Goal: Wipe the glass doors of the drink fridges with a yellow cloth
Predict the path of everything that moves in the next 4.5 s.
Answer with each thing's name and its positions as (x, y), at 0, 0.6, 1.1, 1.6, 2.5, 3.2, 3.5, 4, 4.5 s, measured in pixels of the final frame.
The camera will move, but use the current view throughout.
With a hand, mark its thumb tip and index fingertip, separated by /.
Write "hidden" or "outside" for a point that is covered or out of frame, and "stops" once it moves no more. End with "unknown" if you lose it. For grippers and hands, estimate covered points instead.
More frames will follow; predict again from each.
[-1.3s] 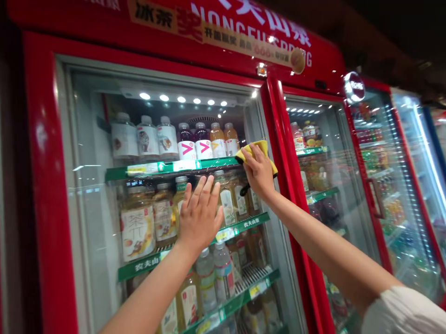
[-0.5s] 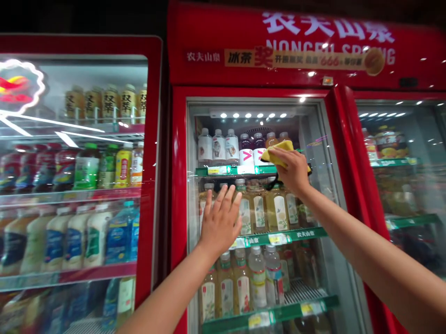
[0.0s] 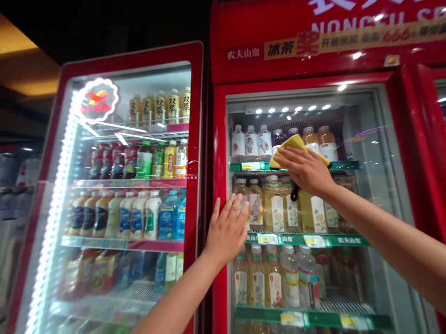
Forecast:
yellow cleaning cloth: (298, 153) (261, 171) (250, 193) (246, 218) (256, 202) (289, 217) (328, 235) (361, 234) (393, 233)
left hand: (248, 226)/(250, 203) (234, 252)/(238, 230) (228, 274)/(234, 250) (231, 284)/(237, 264) (229, 258)/(227, 231) (250, 236)/(254, 217) (268, 237)/(273, 218) (300, 243)/(311, 223) (324, 244)/(338, 222)
right hand: (285, 170)/(268, 160) (251, 184)/(236, 178) (238, 208)/(225, 202) (235, 235)/(222, 229) (244, 220)/(232, 207) (279, 233)/(266, 217) (311, 240)/(301, 219) (343, 236)/(334, 214) (371, 236)/(363, 212)

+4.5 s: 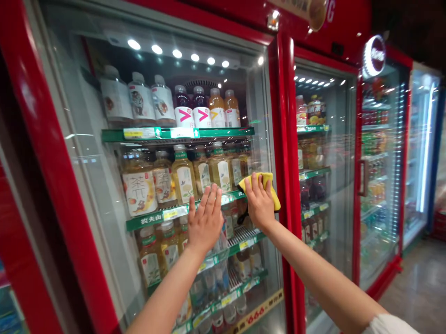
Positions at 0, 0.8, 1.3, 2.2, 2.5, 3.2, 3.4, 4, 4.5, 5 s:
yellow cleaning cloth: (261, 188) (277, 204) (278, 214) (245, 206) (256, 204) (189, 229) (202, 228) (163, 239) (140, 247) (119, 266)
left hand: (218, 211)/(222, 191) (241, 221)/(246, 201) (239, 235)/(242, 215) (212, 252)/(202, 222) (195, 265)/(181, 232) (159, 288)/(147, 251) (152, 298)/(139, 260) (121, 328)/(119, 283) outside/(100, 300) outside/(78, 302)
right hand: (252, 194)/(246, 177) (273, 210)/(271, 192) (275, 219)/(273, 206) (236, 219)/(235, 201) (245, 217)/(244, 198) (188, 246)/(166, 234) (196, 244)/(175, 230) (159, 259)/(134, 246) (126, 275)/(99, 272) (105, 300)/(82, 298)

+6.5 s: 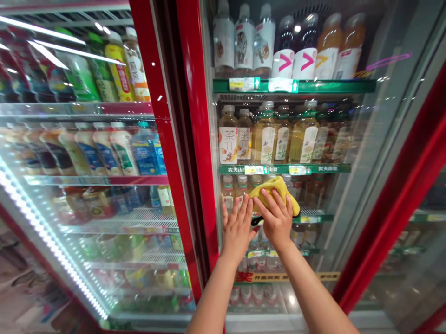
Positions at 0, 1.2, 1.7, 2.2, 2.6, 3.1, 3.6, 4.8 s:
yellow cleaning cloth: (275, 194) (324, 196) (350, 195) (360, 204) (354, 218) (351, 216) (330, 222) (280, 232)
left hand: (254, 228)/(250, 202) (293, 227)/(292, 204) (310, 231)/(318, 209) (322, 233)/(330, 212) (322, 236)/(327, 215) (308, 246)/(310, 225) (284, 250)/(288, 230) (232, 261)/(235, 239)
right hand: (263, 209)/(252, 199) (316, 211)/(306, 198) (341, 210)/(333, 194) (351, 219)/(357, 196) (347, 232)/(352, 211) (340, 228)/(341, 214) (321, 233)/(318, 219) (272, 244)/(258, 235)

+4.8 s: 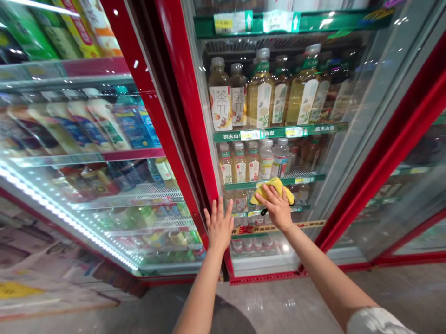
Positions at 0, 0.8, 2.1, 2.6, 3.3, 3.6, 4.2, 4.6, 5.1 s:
yellow cleaning cloth: (272, 192) (237, 202) (242, 205) (270, 205) (302, 191) (306, 194) (327, 199) (331, 198) (306, 201)
left hand: (231, 218)/(232, 201) (219, 226)/(216, 208) (227, 231)/(229, 213) (252, 225)/(254, 207) (267, 217)/(268, 199) (274, 216)/(277, 199) (285, 212)/(290, 197) (283, 212)/(290, 197) (271, 218)/(278, 203)
right hand: (266, 202)/(253, 196) (229, 211)/(218, 208) (236, 215)/(225, 211) (265, 213)/(253, 206) (295, 202)/(290, 191) (301, 204)/(297, 191) (319, 208)/(323, 194) (324, 209)/(334, 193) (300, 211)/(302, 194)

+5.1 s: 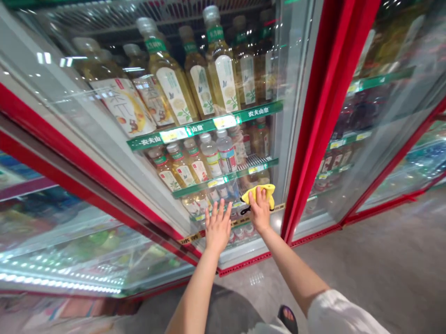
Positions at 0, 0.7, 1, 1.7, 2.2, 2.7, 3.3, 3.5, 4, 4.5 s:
yellow cleaning cloth: (259, 195) (230, 198) (216, 213) (176, 224) (186, 234) (191, 230) (204, 226) (211, 228) (229, 220) (249, 203)
left hand: (227, 221)/(230, 204) (185, 240)/(187, 221) (177, 247)/(177, 228) (186, 259)/(184, 245) (184, 280)/(176, 265) (181, 265)/(171, 256) (183, 244)/(174, 239) (185, 240)/(175, 236) (206, 229)/(195, 225) (232, 221)/(229, 212)
right hand: (257, 205)/(253, 190) (226, 211)/(213, 203) (211, 222)/(194, 219) (171, 242)/(158, 242) (184, 249)/(170, 251) (186, 249)/(174, 247) (201, 238)/(189, 240) (208, 237)/(196, 240) (228, 226)/(215, 227) (247, 210)/(237, 205)

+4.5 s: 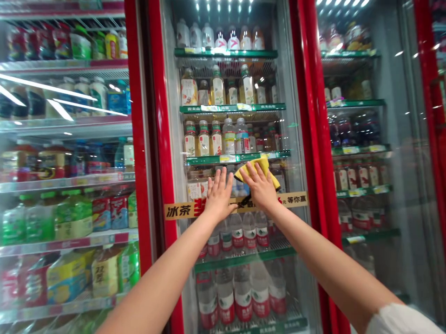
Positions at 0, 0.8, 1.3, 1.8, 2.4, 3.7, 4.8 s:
yellow cleaning cloth: (257, 172) (298, 176) (304, 194) (288, 186) (275, 179) (223, 200) (190, 189)
left hand: (235, 206)/(233, 174) (240, 204)/(246, 179) (240, 202)/(245, 179) (242, 206)/(246, 180) (216, 214)/(223, 194) (184, 227)/(190, 210) (172, 245)/(182, 232)
right hand: (255, 187)/(243, 171) (294, 180)/(288, 161) (299, 197)/(294, 179) (285, 194)/(272, 179) (266, 186)/(257, 177) (216, 214)/(203, 213) (182, 207)/(169, 202)

